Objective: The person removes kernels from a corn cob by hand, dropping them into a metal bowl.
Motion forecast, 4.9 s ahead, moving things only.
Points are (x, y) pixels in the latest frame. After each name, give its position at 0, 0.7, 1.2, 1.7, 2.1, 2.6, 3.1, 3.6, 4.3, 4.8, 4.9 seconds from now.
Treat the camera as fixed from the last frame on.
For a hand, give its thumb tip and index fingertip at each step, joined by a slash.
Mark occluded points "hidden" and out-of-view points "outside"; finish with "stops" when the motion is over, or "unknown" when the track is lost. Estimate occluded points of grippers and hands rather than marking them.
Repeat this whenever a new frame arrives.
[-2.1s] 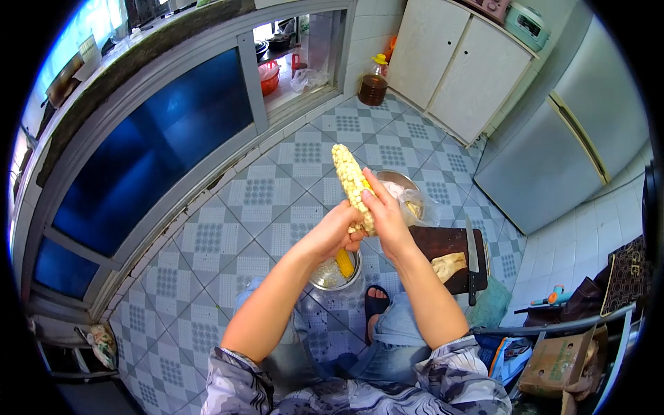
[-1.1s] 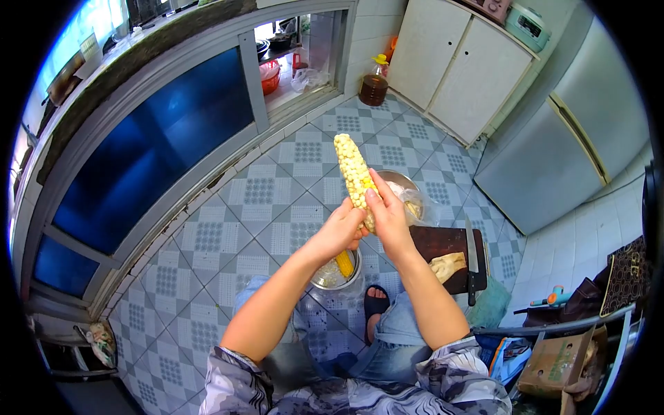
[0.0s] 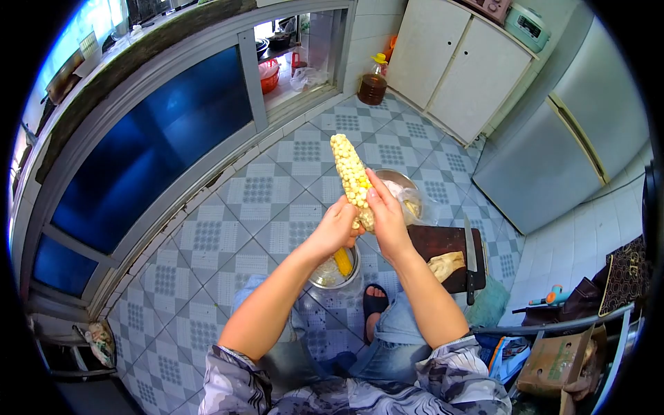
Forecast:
pale yellow corn cob: (353, 179) (356, 178) (361, 175) (380, 180) (404, 186) (436, 190) (413, 180) (356, 166) (352, 174) stops
left hand: (354, 207)/(366, 200) (361, 201)/(367, 203) (359, 208)/(369, 205) (349, 199)/(360, 196) (327, 239)/(330, 246) (328, 254)/(328, 254) (384, 198)/(383, 205) (376, 211)/(368, 194) (365, 214)/(366, 186) (367, 221)/(369, 193) (367, 221)/(369, 194)
right hand: (370, 189)/(366, 173) (375, 187)/(369, 172) (373, 188)/(375, 170) (393, 184)/(387, 173) (419, 191)/(410, 181) (439, 196)/(432, 183) (410, 199)/(414, 172) (375, 232)/(377, 185) (362, 226)/(377, 183) stops

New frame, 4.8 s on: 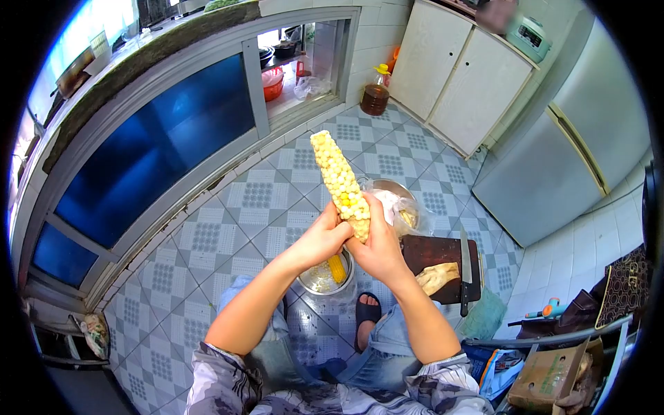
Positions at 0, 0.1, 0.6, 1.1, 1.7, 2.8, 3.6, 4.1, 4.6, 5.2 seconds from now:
pale yellow corn cob: (341, 184) (343, 183) (336, 180) (346, 187) (345, 189) (352, 185) (351, 174) (354, 181) stops
left hand: (352, 226)/(355, 200) (351, 226)/(356, 200) (354, 217)/(352, 196) (346, 223)/(352, 204) (352, 222)/(356, 202) (350, 215)/(357, 216) (354, 219)/(356, 203) (349, 220)/(360, 204) (350, 226)/(362, 210) (349, 214)/(358, 213)
right hand: (351, 231)/(365, 193) (350, 231)/(364, 193) (353, 227)/(368, 188) (348, 236)/(363, 191) (349, 240)/(366, 193) (355, 234)/(375, 187) (349, 220)/(378, 182) (348, 228)/(367, 186) stops

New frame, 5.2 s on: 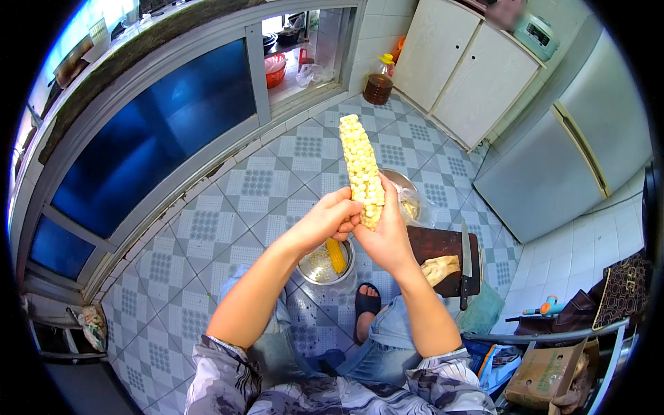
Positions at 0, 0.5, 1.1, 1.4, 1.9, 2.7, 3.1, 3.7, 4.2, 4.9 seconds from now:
pale yellow corn cob: (362, 170) (362, 172) (361, 173) (358, 175) (358, 175) (359, 179) (363, 177) (359, 177) (362, 173) (435, 164)
left hand: (357, 204)/(365, 203) (356, 203)/(366, 204) (355, 206)/(361, 206) (355, 212)/(360, 208) (365, 212)/(369, 199) (362, 214)/(369, 198) (361, 214)/(373, 204) (362, 206)/(371, 200) (359, 210)/(373, 201) (337, 213)/(346, 213)
right hand: (355, 217)/(380, 175) (359, 221)/(377, 178) (354, 222)/(373, 177) (357, 223)/(374, 178) (358, 223)/(380, 179) (361, 227)/(382, 182) (364, 222)/(388, 180) (358, 226)/(381, 180) (364, 224)/(385, 178) (409, 214)/(439, 179)

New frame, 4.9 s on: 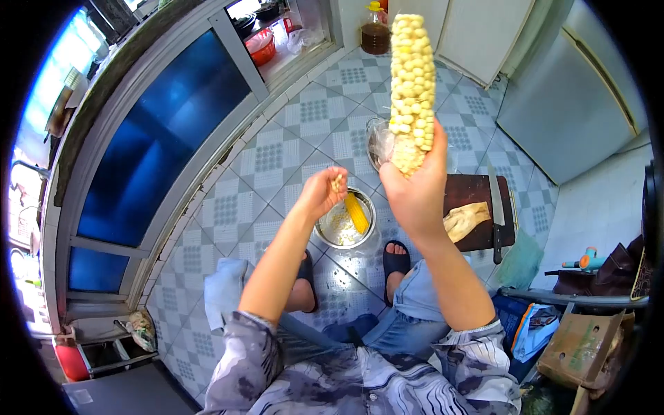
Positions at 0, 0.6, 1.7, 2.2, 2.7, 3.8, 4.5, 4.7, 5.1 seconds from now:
pale yellow corn cob: (412, 95) (412, 96) (284, 132) (296, 130) (300, 132) (303, 131) (315, 128) (313, 126) (306, 126)
left hand: (335, 172)/(345, 171) (337, 208)/(333, 202) (300, 160)/(300, 131) (304, 162)/(306, 129) (306, 157)/(320, 139) (311, 161)/(316, 140) (306, 162)/(319, 131) (304, 159)/(322, 136) (306, 158)/(323, 145)
right hand: (391, 161)/(422, 114) (389, 160)/(405, 122) (297, 182)/(311, 122) (305, 179)/(323, 125) (308, 179)/(326, 124) (312, 176)/(329, 125) (315, 180)/(330, 122) (313, 174)/(333, 119) (311, 178)/(324, 115)

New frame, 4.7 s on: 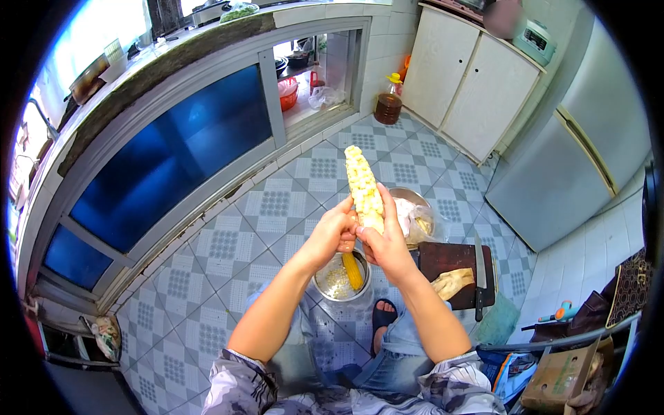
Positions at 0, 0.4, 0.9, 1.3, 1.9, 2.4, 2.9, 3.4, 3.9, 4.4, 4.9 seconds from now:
pale yellow corn cob: (364, 190) (360, 189) (359, 190) (361, 186) (363, 187) (362, 188) (358, 188) (358, 186) (360, 186) (360, 189) (387, 180)
left hand: (353, 216)/(366, 199) (355, 215)/(367, 207) (355, 215)/(363, 199) (351, 216)/(362, 194) (356, 219)/(368, 202) (358, 215)/(369, 205) (354, 212)/(366, 207) (351, 215)/(364, 201) (353, 214)/(363, 207) (354, 217)/(366, 211) (350, 219)/(359, 219)
right hand: (361, 229)/(379, 187) (359, 232)/(377, 183) (361, 237)/(373, 183) (360, 236)/(375, 185) (360, 234)/(377, 183) (362, 232)/(379, 182) (362, 234)/(376, 182) (360, 235)/(376, 182) (359, 233)/(377, 181) (362, 234)/(377, 183) (380, 219)/(393, 188)

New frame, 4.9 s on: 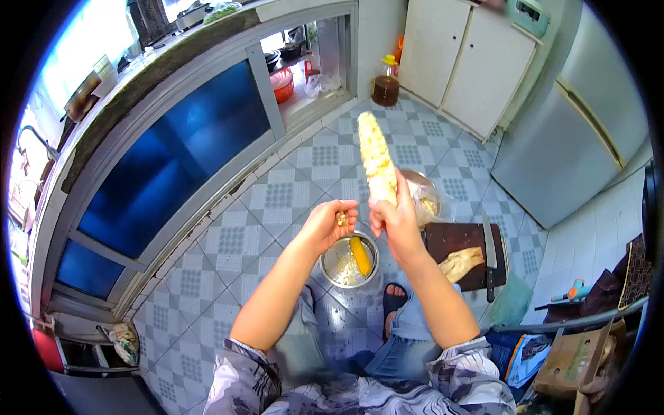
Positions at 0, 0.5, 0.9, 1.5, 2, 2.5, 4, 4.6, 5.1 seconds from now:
pale yellow corn cob: (378, 161) (443, 163) (436, 156) (356, 162) (374, 188) (380, 182) (376, 191) stops
left hand: (347, 204)/(356, 203) (355, 248)/(356, 250) (340, 223)/(336, 225) (364, 191)/(361, 174) (362, 208)/(372, 192) (376, 219)/(371, 208) (369, 218)/(381, 205) (368, 220)/(384, 212) (379, 220)/(382, 220)
right hand: (373, 201)/(386, 169) (443, 197)/(432, 177) (428, 196)/(427, 170) (350, 219)/(364, 181) (387, 175)/(363, 180) (387, 175)/(374, 177) (375, 181)/(367, 186) (379, 181)/(369, 186) (381, 179)/(373, 185)

